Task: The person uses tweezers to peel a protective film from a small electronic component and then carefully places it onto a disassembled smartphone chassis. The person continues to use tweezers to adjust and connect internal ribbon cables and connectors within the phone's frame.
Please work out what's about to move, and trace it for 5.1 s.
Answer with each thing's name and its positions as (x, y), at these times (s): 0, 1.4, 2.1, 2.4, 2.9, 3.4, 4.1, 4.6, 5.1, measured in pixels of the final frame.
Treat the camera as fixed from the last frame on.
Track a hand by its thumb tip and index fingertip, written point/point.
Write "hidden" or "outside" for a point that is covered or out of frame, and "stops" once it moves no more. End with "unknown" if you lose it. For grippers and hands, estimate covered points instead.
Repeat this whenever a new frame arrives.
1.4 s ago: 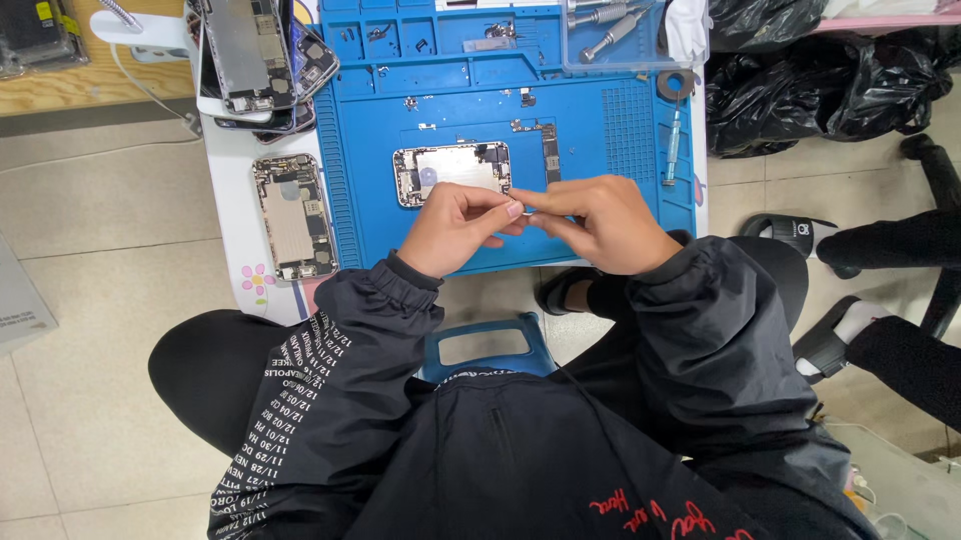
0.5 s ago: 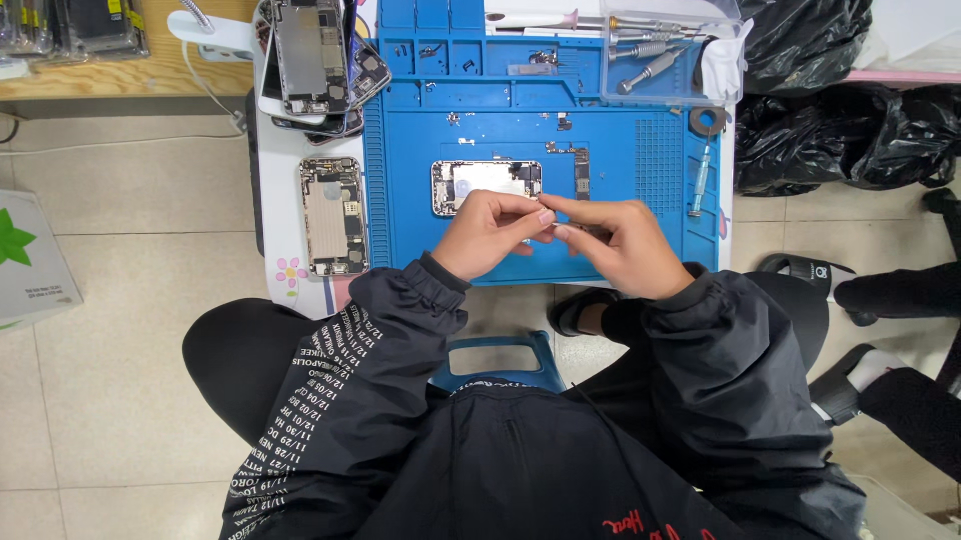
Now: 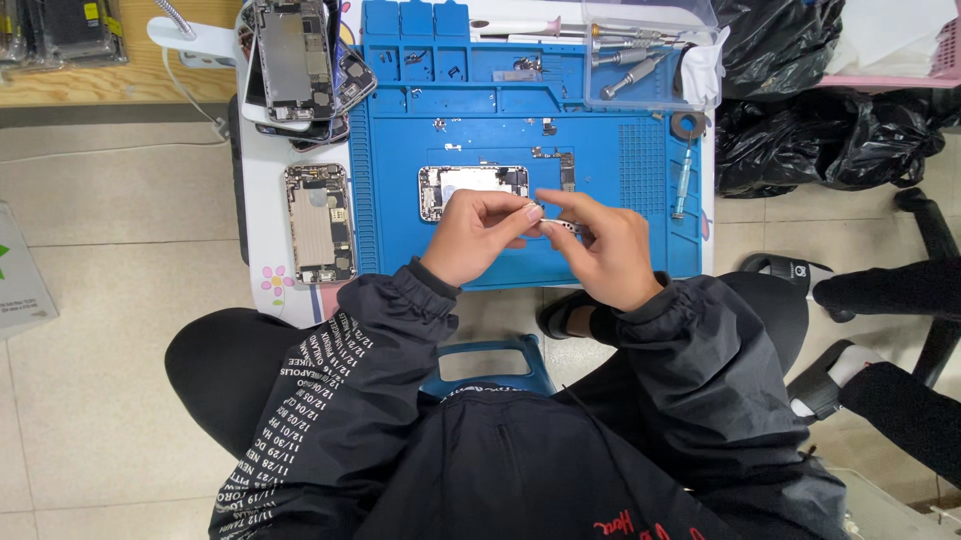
right hand: (548, 224)/(538, 193) (552, 230)/(535, 223) (551, 238)/(531, 230) (553, 221)/(539, 214) (554, 223)/(540, 212) (552, 227)/(532, 223) (554, 219)/(551, 214) (549, 215)/(551, 215) (545, 220)/(537, 204)

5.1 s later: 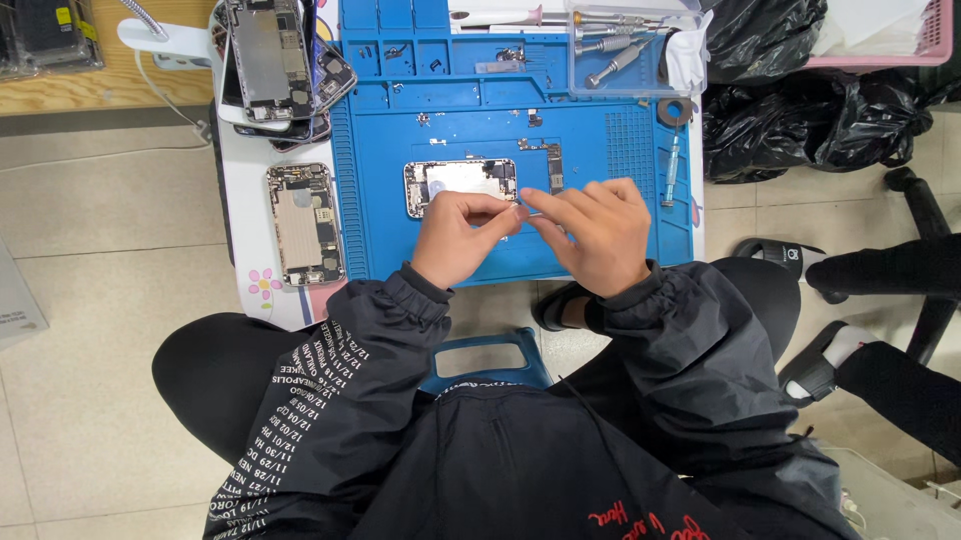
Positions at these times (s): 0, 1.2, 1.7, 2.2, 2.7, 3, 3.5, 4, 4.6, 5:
curved metal tweezers: (554, 220) (571, 220) (567, 218) (566, 217) (570, 221) (574, 220) (573, 220) (572, 225) (566, 212) (570, 214)
small black electronic component: (518, 206) (525, 202) (530, 202) (526, 199) (525, 203) (530, 205) (530, 209) (536, 221) (527, 199) (528, 203)
left hand: (521, 211)/(524, 208) (530, 207)/(524, 187) (527, 204)/(524, 198) (530, 204)/(534, 202) (529, 205)/(533, 207) (531, 205)/(538, 214) (531, 211)/(536, 210) (536, 216)/(549, 231) (526, 206)/(536, 208) (530, 206)/(538, 202)
right hand: (533, 213)/(523, 197) (542, 206)/(520, 196) (544, 205)/(525, 175) (539, 207)/(525, 195) (539, 210)/(521, 204) (547, 210)/(530, 205) (547, 212)/(526, 205) (550, 219)/(538, 216) (548, 207)/(534, 200) (551, 204)/(535, 205)

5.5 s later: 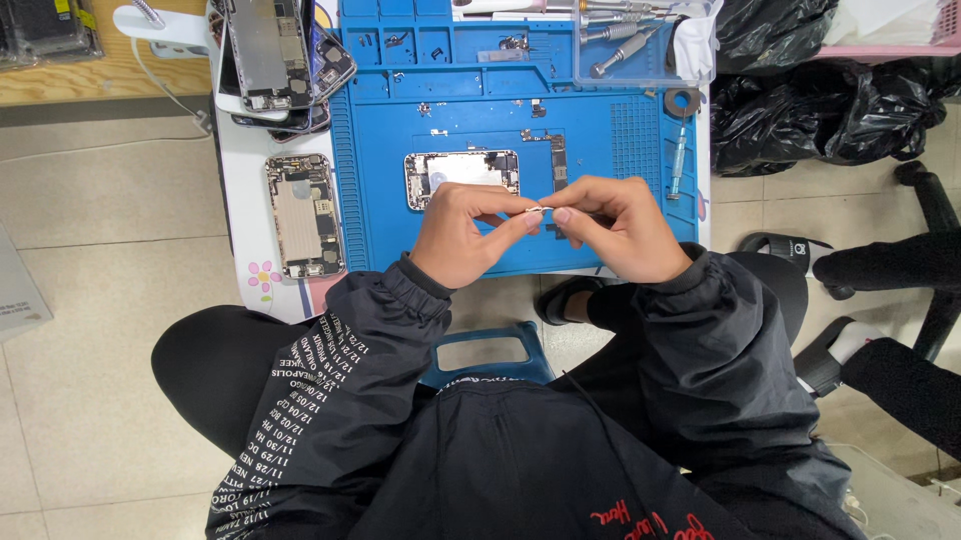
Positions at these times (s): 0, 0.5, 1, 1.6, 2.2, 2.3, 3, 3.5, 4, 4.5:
curved metal tweezers: (580, 213) (580, 216) (576, 217) (574, 211) (573, 208) (572, 209) (566, 207) (567, 205) (556, 196) (562, 199)
small black electronic component: (533, 210) (532, 214) (536, 213) (533, 196) (529, 190) (530, 191) (527, 189) (532, 191) (512, 175) (513, 178)
left hand: (537, 211)/(551, 207) (532, 214)/(545, 220) (526, 215)/(530, 215) (517, 202)/(531, 191) (531, 198)/(529, 173) (532, 199)/(530, 174) (526, 194)/(532, 189) (532, 196)/(535, 195) (511, 179)/(520, 180) (517, 182)/(522, 184)
right hand: (556, 206)/(539, 207) (559, 211)/(539, 209) (558, 214)/(533, 207) (548, 196)/(533, 201) (550, 200)/(541, 199) (550, 199)/(541, 198) (546, 200)/(543, 191) (548, 196)/(541, 199) (549, 200)/(536, 183) (557, 195)/(541, 186)

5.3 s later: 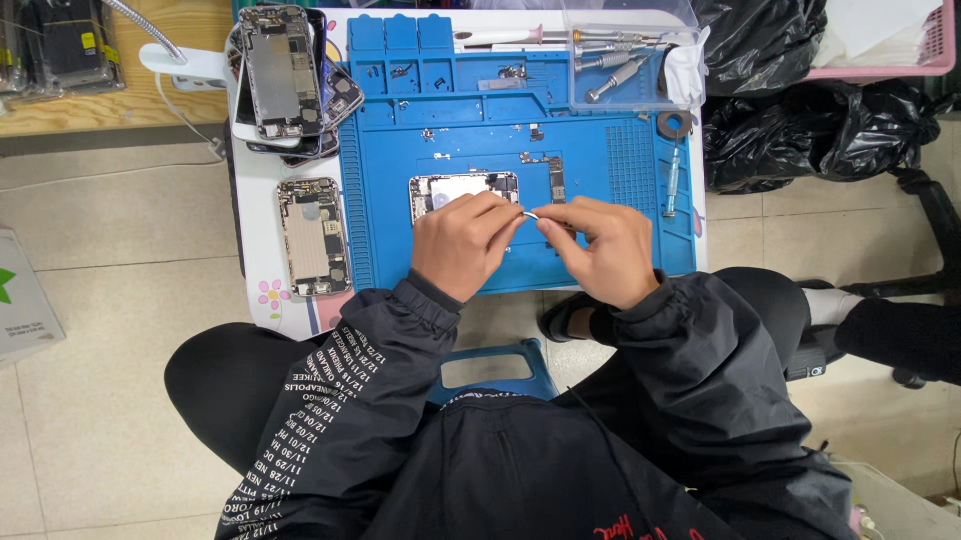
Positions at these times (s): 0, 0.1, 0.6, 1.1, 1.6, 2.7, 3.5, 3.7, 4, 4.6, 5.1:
left hand: (516, 211)/(522, 212) (524, 215)/(530, 215) (527, 217)/(533, 217) (527, 215)/(537, 216) (529, 219)/(540, 220) (528, 222)/(540, 219) (523, 225)/(537, 223) (523, 221)/(535, 218) (527, 224)/(540, 225) (522, 218)/(535, 219) (525, 218)/(529, 220)

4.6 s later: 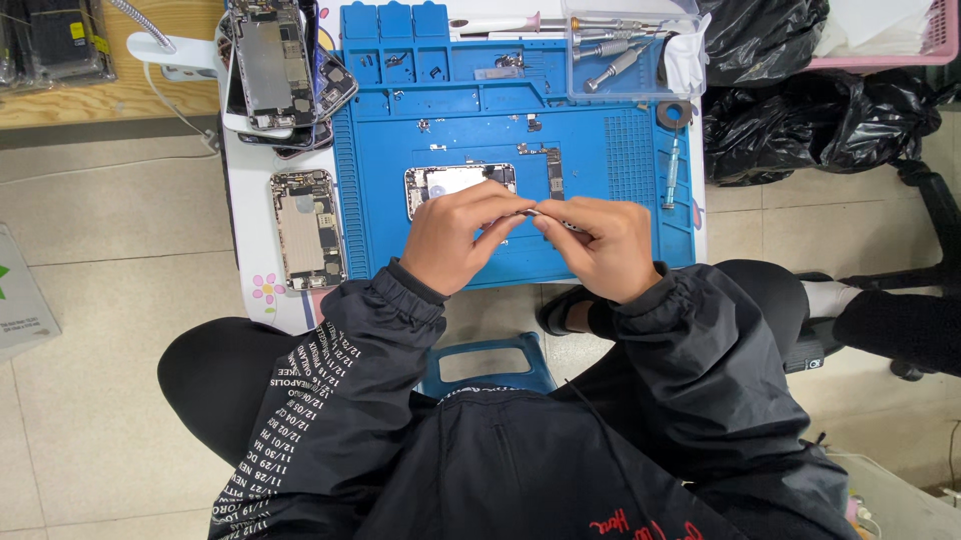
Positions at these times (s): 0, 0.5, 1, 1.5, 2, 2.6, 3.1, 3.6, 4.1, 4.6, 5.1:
left hand: (518, 212)/(530, 213) (520, 212)/(524, 214) (526, 213)/(539, 221) (519, 217)/(523, 218) (531, 214)/(537, 237) (524, 210)/(527, 219) (515, 204)/(516, 206) (522, 208)/(526, 208) (516, 207)/(525, 211) (510, 208)/(521, 224) (509, 205)/(518, 223)
right hand: (545, 213)/(527, 216) (542, 215)/(525, 219) (546, 214)/(533, 223) (546, 217)/(531, 224) (547, 218)/(547, 235) (544, 217)/(542, 230) (542, 213)/(532, 212) (547, 219)/(536, 213) (542, 217)/(535, 214) stops

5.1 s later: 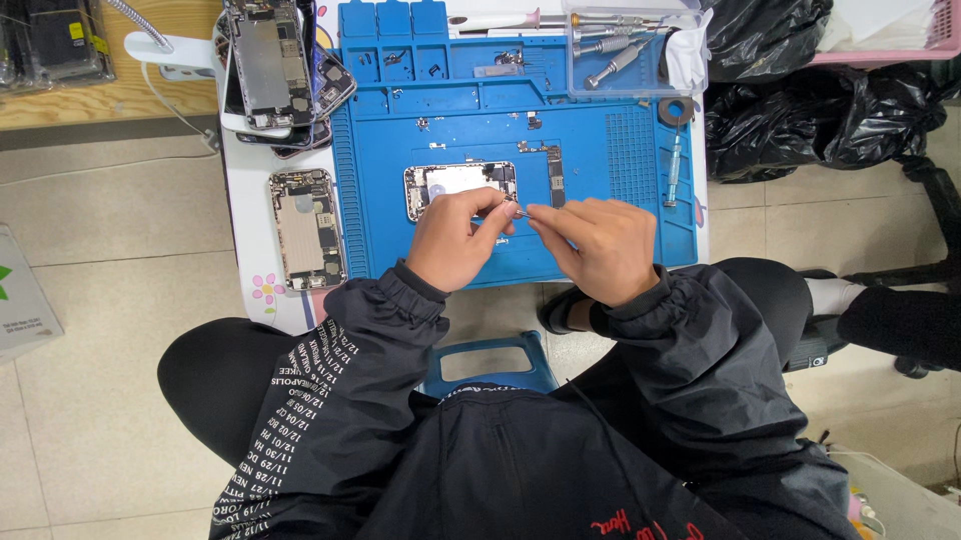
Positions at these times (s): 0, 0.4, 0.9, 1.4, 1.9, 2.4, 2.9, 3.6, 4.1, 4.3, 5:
curved metal tweezers: (556, 228) (556, 229) (557, 224) (556, 220) (555, 219) (559, 219) (564, 212) (570, 206) (571, 200) (568, 200) (562, 208)
small black electronic component: (514, 206) (513, 205) (515, 204) (517, 196) (516, 196) (510, 193) (508, 179) (505, 181) (494, 174) stops
left hand: (508, 202)/(517, 221) (513, 206)/(517, 219) (514, 205)/(518, 217) (514, 196)/(516, 211) (511, 195)/(519, 209) (505, 188)/(513, 200) (507, 184)/(522, 187) (506, 185)/(524, 183) (492, 176)/(520, 173) stops
right hand: (542, 218)/(532, 217) (540, 218)/(533, 217) (542, 217)/(531, 217) (549, 211)/(528, 213) (545, 209)/(526, 210) (544, 208)/(527, 207) (548, 204)/(540, 197) (555, 199)/(553, 191) (561, 190)/(549, 181) (563, 190)/(546, 181) (568, 192)/(541, 198)

